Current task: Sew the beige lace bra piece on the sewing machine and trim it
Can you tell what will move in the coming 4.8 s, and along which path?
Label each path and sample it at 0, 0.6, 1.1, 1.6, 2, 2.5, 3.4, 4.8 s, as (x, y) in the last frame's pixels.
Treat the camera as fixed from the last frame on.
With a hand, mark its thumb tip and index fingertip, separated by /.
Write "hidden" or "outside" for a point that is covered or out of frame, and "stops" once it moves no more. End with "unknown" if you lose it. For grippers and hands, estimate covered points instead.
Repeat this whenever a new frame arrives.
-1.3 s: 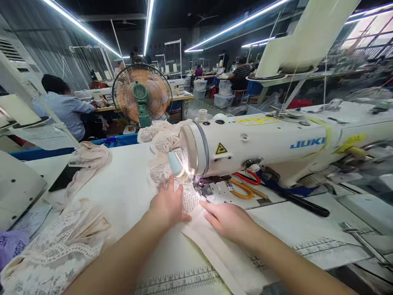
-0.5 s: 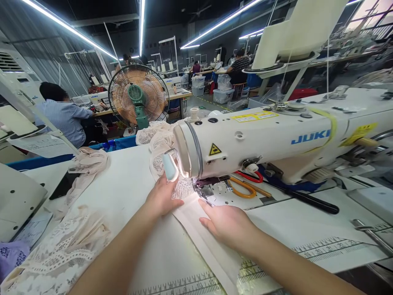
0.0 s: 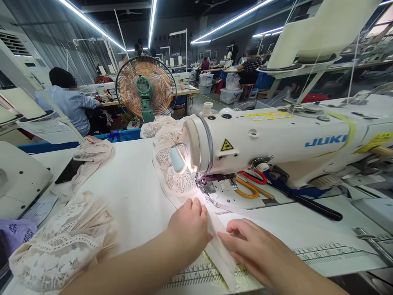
beige lace bra piece: (183, 188) (182, 186) (178, 180) (177, 173) (173, 168) (169, 163) (167, 160) (166, 159)
left hand: (213, 234)/(205, 208) (212, 233)/(203, 204) (203, 219)/(206, 204) (213, 255)/(212, 225) (201, 231)/(205, 215) (195, 207)/(200, 203) (188, 199)/(195, 191) (136, 182)/(133, 179)
right hand: (237, 250)/(223, 246) (232, 246)/(228, 248) (233, 238)/(227, 242) (234, 239)/(224, 239) (222, 227)/(213, 223) (213, 219)/(204, 203) (205, 215)/(201, 195) (208, 216)/(202, 204)

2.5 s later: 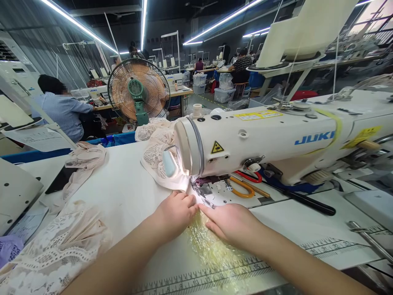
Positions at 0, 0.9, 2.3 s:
left hand: (191, 211)/(196, 206) (184, 203)/(191, 194) (130, 189)/(127, 186)
right hand: (209, 222)/(201, 206) (201, 218)/(197, 198) (205, 220)/(199, 207)

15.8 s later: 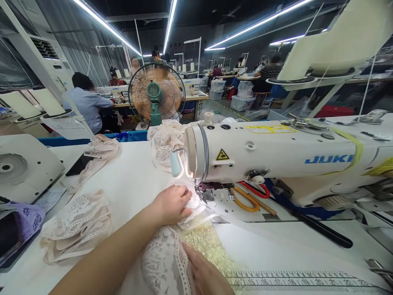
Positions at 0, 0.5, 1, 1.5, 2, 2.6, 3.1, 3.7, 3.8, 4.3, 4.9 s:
beige lace bra piece: (172, 238) (169, 245) (171, 248) (171, 247) (170, 240) (170, 240) (167, 239) (170, 232) (173, 231) (188, 229) (189, 226)
left hand: (190, 212)/(192, 196) (189, 230)/(191, 229) (197, 224)/(194, 227) (197, 222)/(198, 224) (192, 211)/(199, 207) (187, 202)/(196, 198) (186, 197)/(190, 198) (184, 196)/(179, 197) (182, 194)/(179, 195) (187, 201)/(187, 202) (184, 206)/(191, 197)

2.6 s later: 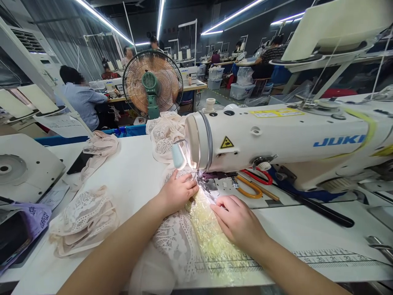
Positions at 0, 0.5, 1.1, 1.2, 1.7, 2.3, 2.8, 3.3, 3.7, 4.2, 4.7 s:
beige lace bra piece: (175, 229) (172, 229) (175, 222) (178, 221) (192, 219) (193, 216) (192, 213) (193, 212) (193, 203) (189, 193) (188, 188)
left hand: (190, 193)/(198, 189) (189, 188)/(193, 188) (187, 187)/(182, 189) (184, 185)/(182, 187) (190, 192)/(190, 193) (187, 197)/(194, 188) (184, 192)/(187, 190) (192, 240)/(182, 192) (183, 223)/(180, 183) (185, 220)/(194, 205) (193, 224)/(196, 207)
right hand: (219, 211)/(218, 217) (219, 212)/(212, 213) (197, 261)/(188, 231) (193, 247)/(187, 240) (209, 221)/(204, 211) (209, 212)/(205, 202) (210, 210)/(205, 198) (219, 226)/(216, 229) (218, 221)/(208, 213) (213, 215)/(205, 209) (215, 214)/(202, 196)

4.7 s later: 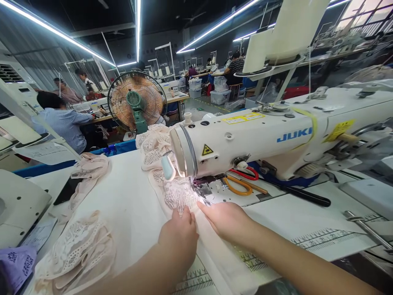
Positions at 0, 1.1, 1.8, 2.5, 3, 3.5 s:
beige lace bra piece: (184, 198) (181, 193) (180, 192) (177, 188) (174, 184) (169, 179)
left hand: (194, 235)/(195, 217) (197, 221)/(192, 208) (206, 231)/(198, 206) (196, 212)/(196, 208) (201, 229)/(198, 225) (194, 210)/(197, 208)
right hand: (213, 220)/(199, 204) (229, 232)/(212, 225) (232, 237)/(224, 243) (230, 229)/(217, 230) (227, 227)/(208, 219) (229, 225)/(201, 203)

